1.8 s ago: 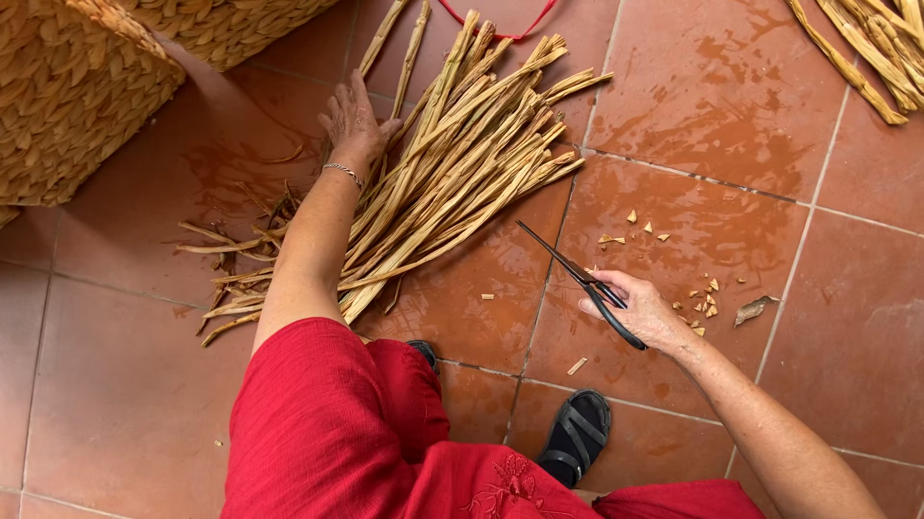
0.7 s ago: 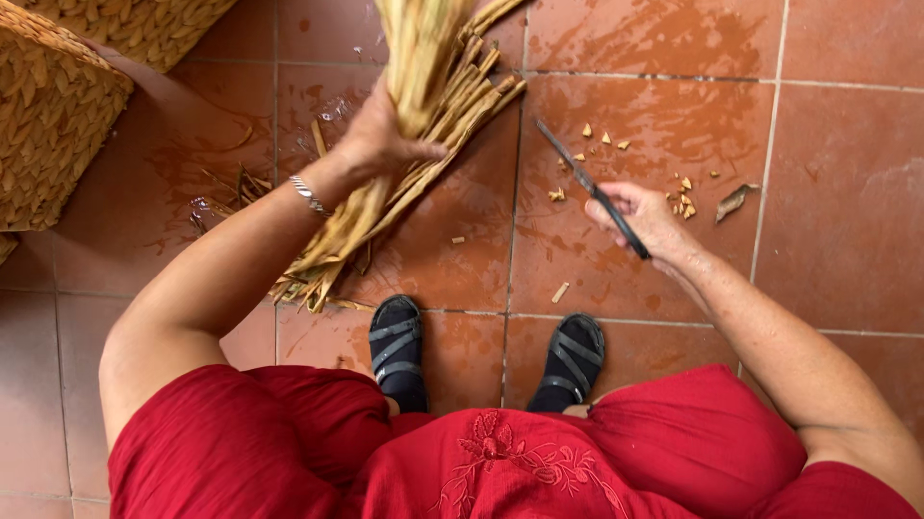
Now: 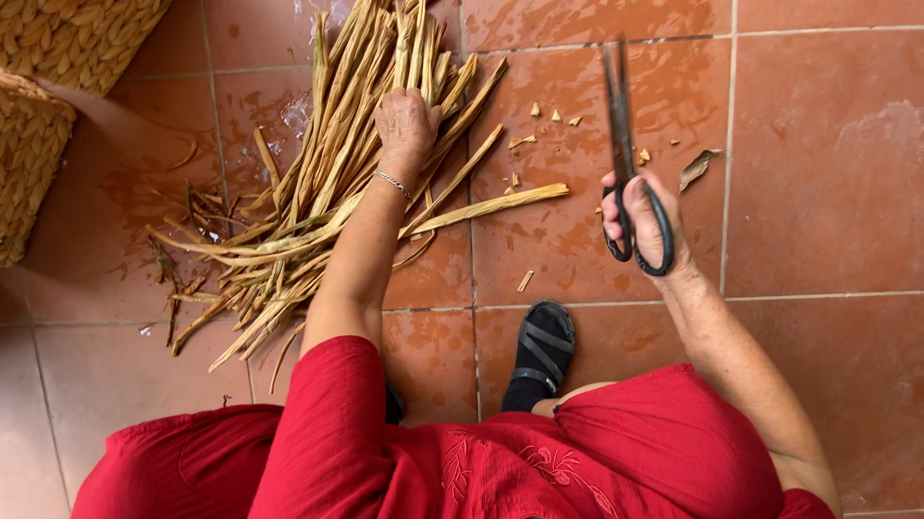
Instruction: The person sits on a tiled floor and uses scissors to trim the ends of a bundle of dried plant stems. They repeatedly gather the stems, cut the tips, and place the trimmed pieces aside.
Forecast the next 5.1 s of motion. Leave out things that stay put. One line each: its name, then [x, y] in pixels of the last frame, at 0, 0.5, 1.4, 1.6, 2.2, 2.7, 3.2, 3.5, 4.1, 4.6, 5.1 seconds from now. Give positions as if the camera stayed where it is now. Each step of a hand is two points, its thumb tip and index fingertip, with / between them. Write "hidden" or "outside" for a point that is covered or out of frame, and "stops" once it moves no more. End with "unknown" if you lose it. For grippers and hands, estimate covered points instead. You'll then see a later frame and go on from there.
black scissors: [625, 176] [593, 196] [593, 210] [609, 205] [586, 212] [571, 220] [571, 221] [570, 216] [560, 222] [575, 220] [560, 217]
bunch of dried stems: hidden [526, 185] [535, 202] [499, 208] [492, 198] [509, 205] [510, 209] [511, 209] [450, 206] [459, 185] [486, 200]
left hand: [434, 106]/[417, 103] [531, 197]/[523, 193] [531, 222]/[528, 220] [508, 220]/[498, 215] [509, 194]/[509, 201] [520, 208]/[520, 212] [521, 209]/[521, 217] [521, 216]/[519, 220] [474, 208]/[463, 207] [474, 187]/[473, 183] [507, 197]/[504, 199]
right hand: [640, 181]/[609, 183] [604, 203]/[578, 194] [587, 214]/[581, 222] [604, 208]/[592, 220] [591, 219]/[570, 213] [564, 233]/[565, 221] [561, 235]/[567, 234] [562, 229]/[563, 226] [541, 228]/[548, 242] [561, 224]/[561, 223] [560, 228]/[550, 215]

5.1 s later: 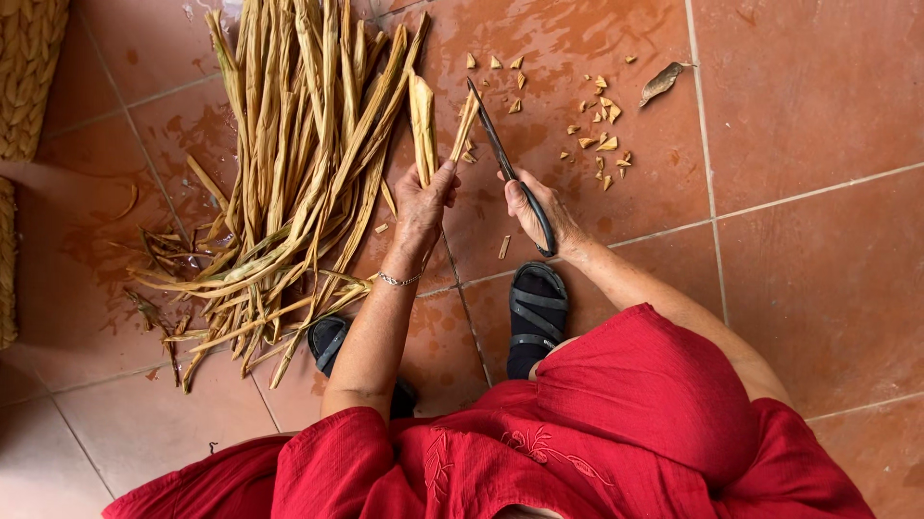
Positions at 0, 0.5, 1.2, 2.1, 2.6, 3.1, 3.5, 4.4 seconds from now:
black scissors: [510, 173] [519, 168] [516, 163] [515, 159] [519, 159] [513, 144] [517, 151] [505, 162]
bunch of dried stems: [430, 173] [442, 178] [373, 103] [448, 170] [391, 97] [426, 151] [442, 162] [384, 148]
left hand: [451, 165]/[450, 168] [459, 170]/[463, 175] [391, 98]/[379, 94] [470, 169]/[470, 174] [403, 101]/[388, 97] [446, 157]/[445, 152] [463, 161]/[464, 159] [394, 143]/[390, 141]
right hand: [509, 185]/[502, 173] [511, 175]/[509, 184] [509, 174]/[508, 172] [509, 168]/[504, 177] [511, 167]/[517, 187] [518, 155]/[506, 148] [511, 164]/[509, 161] [504, 172]/[501, 176]

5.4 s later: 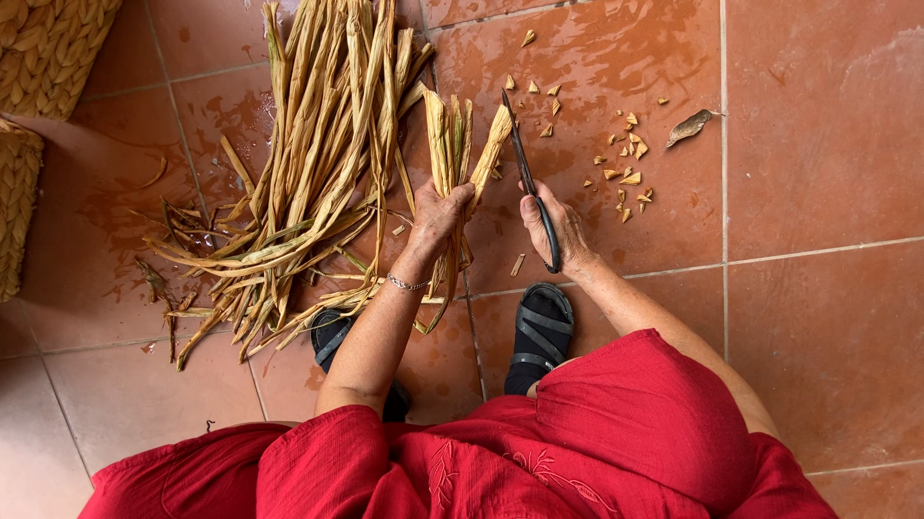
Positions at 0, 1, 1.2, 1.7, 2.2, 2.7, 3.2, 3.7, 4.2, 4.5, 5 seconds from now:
black scissors: [528, 185] [546, 178] [537, 183] [534, 160] [538, 165] [522, 174] [528, 176] [537, 163] [527, 164] [534, 154] [522, 165]
bunch of dried stems: [450, 187] [392, 156] [359, 102] [402, 164] [443, 175] [457, 179] [459, 182] [380, 128] [397, 128] [433, 171] [454, 168]
left hand: [470, 185]/[466, 181] [419, 141]/[406, 134] [373, 94]/[369, 80] [423, 168]/[411, 140] [466, 179]/[458, 167] [477, 178]/[477, 177] [478, 182]/[477, 181] [395, 118]/[380, 103] [414, 119]/[406, 113] [459, 178]/[456, 161] [475, 171]/[475, 164]
right hand: [525, 198]/[525, 182] [536, 185]/[539, 201] [527, 194]/[530, 205] [538, 173]/[523, 157] [529, 178]/[532, 162] [517, 188]/[519, 168] [518, 188]/[525, 193] [523, 174]/[530, 180] [526, 174]/[519, 164] [533, 168]/[528, 151] [514, 182]/[520, 162]

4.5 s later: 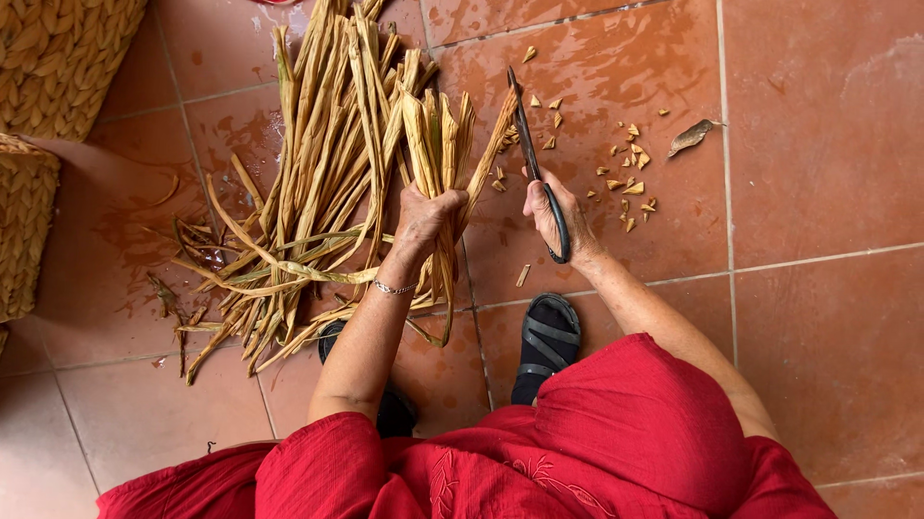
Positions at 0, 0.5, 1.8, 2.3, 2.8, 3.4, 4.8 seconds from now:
black scissors: [534, 170] [523, 181] [530, 183] [521, 181] [522, 181] [531, 179] [515, 179]
bunch of dried stems: [436, 187] [456, 184] [387, 127] [430, 178] [454, 192] [351, 143] [437, 186]
left hand: [461, 194]/[458, 178] [476, 188]/[477, 181] [393, 125]/[380, 112] [454, 180]/[444, 172] [475, 198]/[473, 187] [371, 124]/[356, 122] [460, 185]/[448, 170]
right hand: [533, 184]/[528, 167] [515, 197]/[521, 178] [520, 195]/[524, 203] [522, 190]/[517, 178] [516, 193]/[518, 183] [522, 187]/[535, 211] [513, 191]/[510, 175]

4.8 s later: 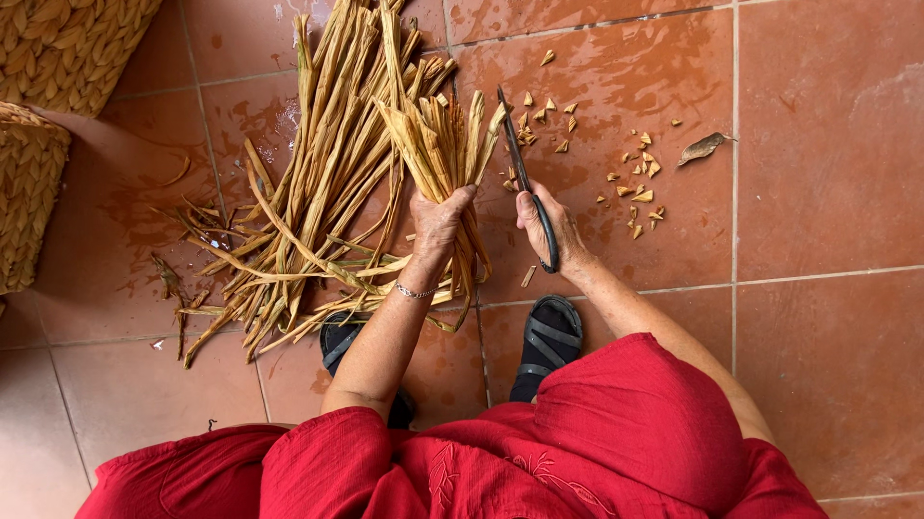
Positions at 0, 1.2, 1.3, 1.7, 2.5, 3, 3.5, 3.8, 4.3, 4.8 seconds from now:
black scissors: [525, 185] [544, 185] [547, 180] [548, 181] [533, 171] [546, 166] [543, 166] [543, 166] [551, 174] [553, 175]
bunch of dried stems: [448, 187] [462, 199] [441, 184] [366, 111] [429, 175] [448, 195] [445, 195] [438, 203] [444, 218] [463, 223]
left hand: [471, 187]/[459, 172] [484, 202]/[475, 196] [466, 187]/[451, 178] [387, 107]/[372, 97] [447, 180]/[441, 163] [471, 204]/[469, 184] [467, 204]/[463, 181] [461, 214]/[455, 190] [465, 221]/[460, 200] [491, 226]/[484, 203]
right hand: [523, 196]/[520, 180] [539, 191]/[526, 200] [542, 186]/[530, 194] [542, 186]/[533, 200] [537, 182]/[521, 173] [546, 180]/[529, 173] [546, 178]/[524, 171] [549, 172]/[526, 180] [553, 208]/[571, 162] [531, 174]/[528, 175]

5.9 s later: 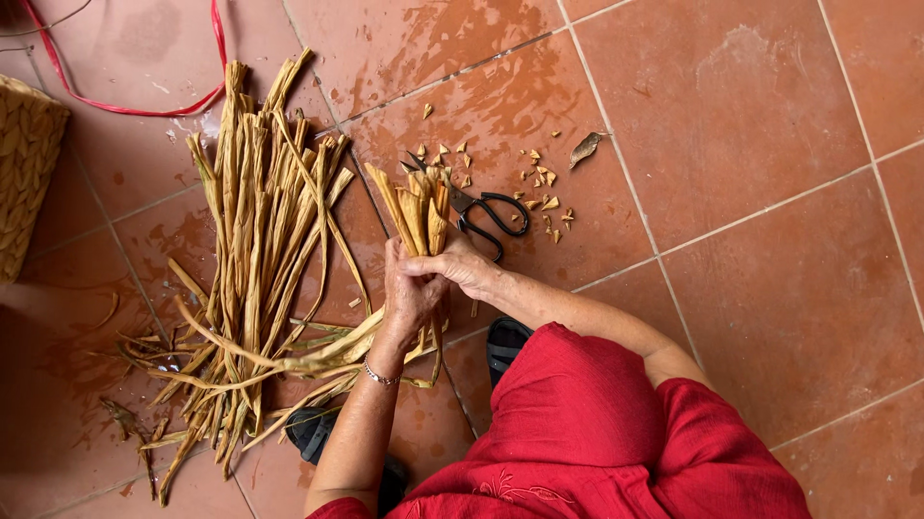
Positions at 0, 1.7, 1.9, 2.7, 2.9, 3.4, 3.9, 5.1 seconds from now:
black scissors: [462, 203] [462, 203] [462, 203] [465, 187] [467, 184] [473, 182] [486, 212] [460, 232]
few thin dried stems: hidden hidden hidden hidden hidden [381, 241] [380, 222] [408, 243]
left hand: [446, 269]/[430, 233] [365, 306]/[363, 296] [358, 297]/[356, 289] [342, 190]/[321, 185] [330, 194]/[328, 189] [382, 225]/[382, 227] [385, 194]/[376, 193] [413, 231]/[418, 239]

